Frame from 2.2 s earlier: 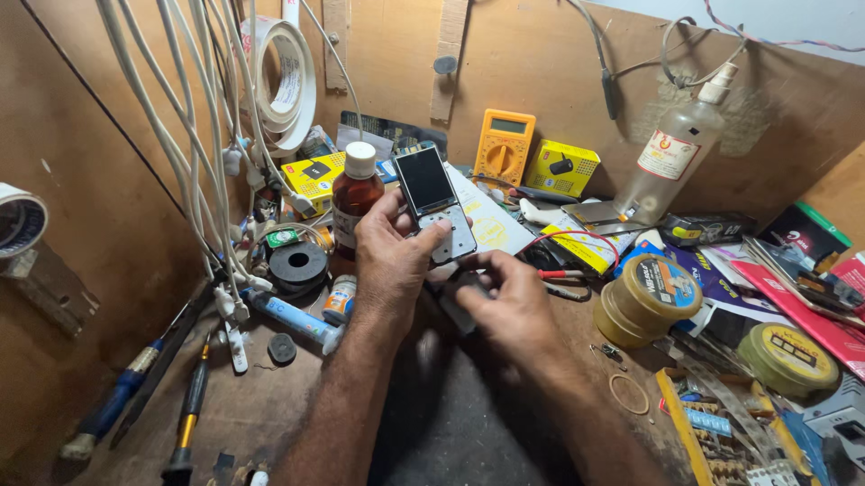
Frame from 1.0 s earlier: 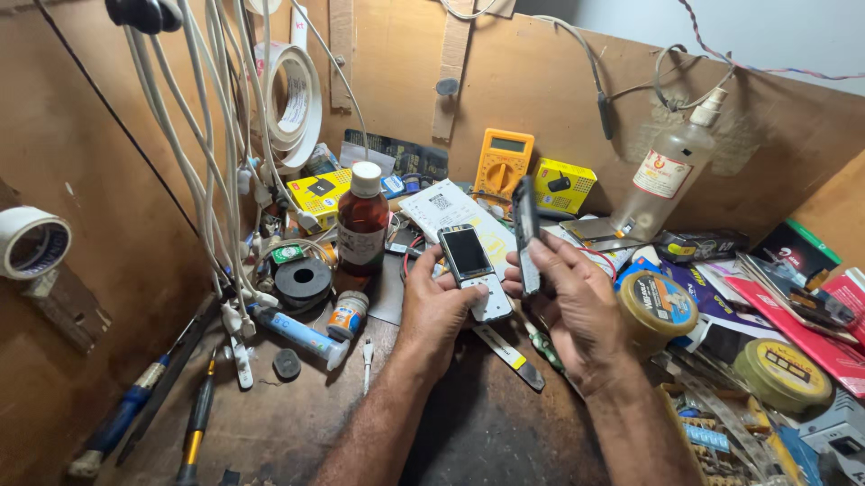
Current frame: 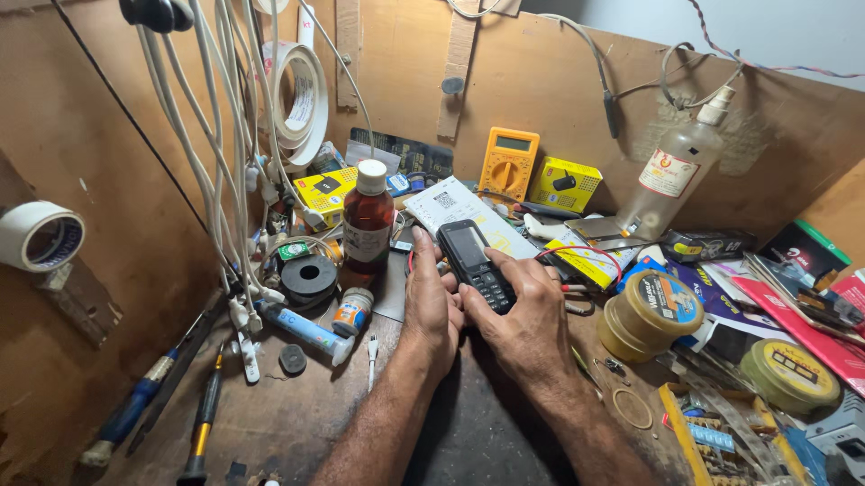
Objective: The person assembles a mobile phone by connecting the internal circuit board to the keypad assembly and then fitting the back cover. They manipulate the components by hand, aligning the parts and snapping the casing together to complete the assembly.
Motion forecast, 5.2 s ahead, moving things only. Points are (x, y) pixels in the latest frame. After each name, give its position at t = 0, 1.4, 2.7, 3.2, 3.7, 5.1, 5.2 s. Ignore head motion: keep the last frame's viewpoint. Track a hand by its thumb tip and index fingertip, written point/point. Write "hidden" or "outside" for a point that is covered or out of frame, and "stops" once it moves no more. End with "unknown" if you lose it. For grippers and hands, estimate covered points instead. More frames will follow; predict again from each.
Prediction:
phone body with circuit board and screen: (470, 270) (469, 256) (459, 244) (464, 248) (502, 255) (494, 291) (492, 293)
black phone front casing with keypad: (476, 266) (471, 253) (459, 243) (464, 245) hidden hidden hidden
left hand: (413, 236)/(456, 241) (469, 255)/(461, 231) (456, 247)/(446, 220) (458, 240)/(454, 232) (464, 243)/(466, 228) (471, 255)/(470, 254) (475, 253)/(473, 253)
right hand: (466, 293)/(490, 251) (507, 267)/(499, 277) (508, 276)/(496, 274) (490, 294)/(486, 258) (556, 247)/(548, 237) (501, 271)/(503, 268) (503, 272)/(506, 274)

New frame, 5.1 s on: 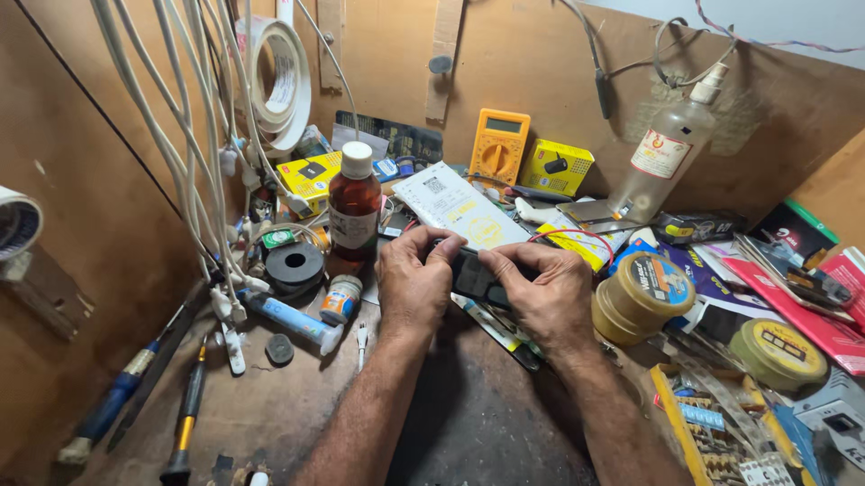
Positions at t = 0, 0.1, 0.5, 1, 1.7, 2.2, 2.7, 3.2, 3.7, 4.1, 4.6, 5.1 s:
phone body with circuit board and screen: (478, 277) (477, 279) (486, 273) (502, 284) (515, 273) (503, 259) (506, 257) (497, 267) (517, 263) hidden hidden hidden
black phone front casing with keypad: hidden hidden hidden hidden hidden hidden hidden hidden (520, 259) (535, 274) stops
left hand: (455, 241)/(454, 240) (459, 239)/(457, 239) (468, 244)/(466, 231) (483, 241)/(464, 222) (494, 285)/(498, 259) (480, 257)/(487, 242) (471, 251)/(484, 236) (473, 250)/(480, 240) (519, 297)/(529, 255) (508, 270)/(520, 273) (516, 292)/(530, 281) (515, 305)/(529, 280)
right hand: (485, 256)/(488, 253) (487, 257)/(490, 259) (504, 248)/(494, 258) (519, 237)/(491, 245) (529, 236)/(523, 229) (534, 234)/(529, 224) (530, 238)/(529, 223) (526, 238)/(525, 242) (557, 218)/(525, 224) (572, 220)/(519, 225) (586, 221)/(528, 216) (582, 220)/(524, 220)

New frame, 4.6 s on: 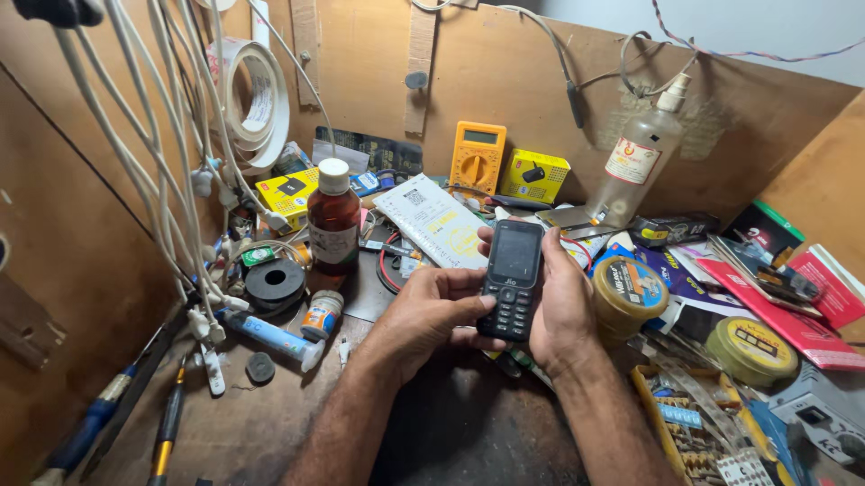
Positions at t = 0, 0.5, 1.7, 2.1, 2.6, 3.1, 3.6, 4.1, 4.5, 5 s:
phone body with circuit board and screen: hidden hidden hidden hidden (421, 233) (407, 239) (430, 264) (453, 294) (457, 306) (471, 274)
black phone front casing with keypad: (511, 279) (512, 278) (499, 285) (433, 222) (418, 235) hidden hidden hidden hidden hidden
green and white toothbrush: (520, 358) (520, 358) (520, 358) (520, 358) (495, 352) (554, 285) (489, 287) (502, 353) stops
flat metal tool with yellow band: (501, 359) (501, 359) (501, 359) (501, 359) (462, 346) (529, 277) hidden hidden hidden hidden
left hand: (493, 299)/(508, 288) (493, 312)/(507, 286) (508, 316)/(498, 303) (448, 247)/(439, 215) (419, 215)/(435, 223) (369, 209)/(428, 211) (393, 226)/(435, 220) (449, 250)/(447, 237) (463, 265)/(465, 242) (502, 302)/(454, 232)
right hand: (560, 227)/(504, 224) (557, 226)/(501, 228) (539, 229)/(487, 234) (522, 235)/(502, 248) (463, 354)/(481, 340) (530, 251)/(531, 255) (475, 290)/(487, 264) (497, 264)/(493, 262) (478, 262)/(469, 266) (502, 245)/(491, 249)

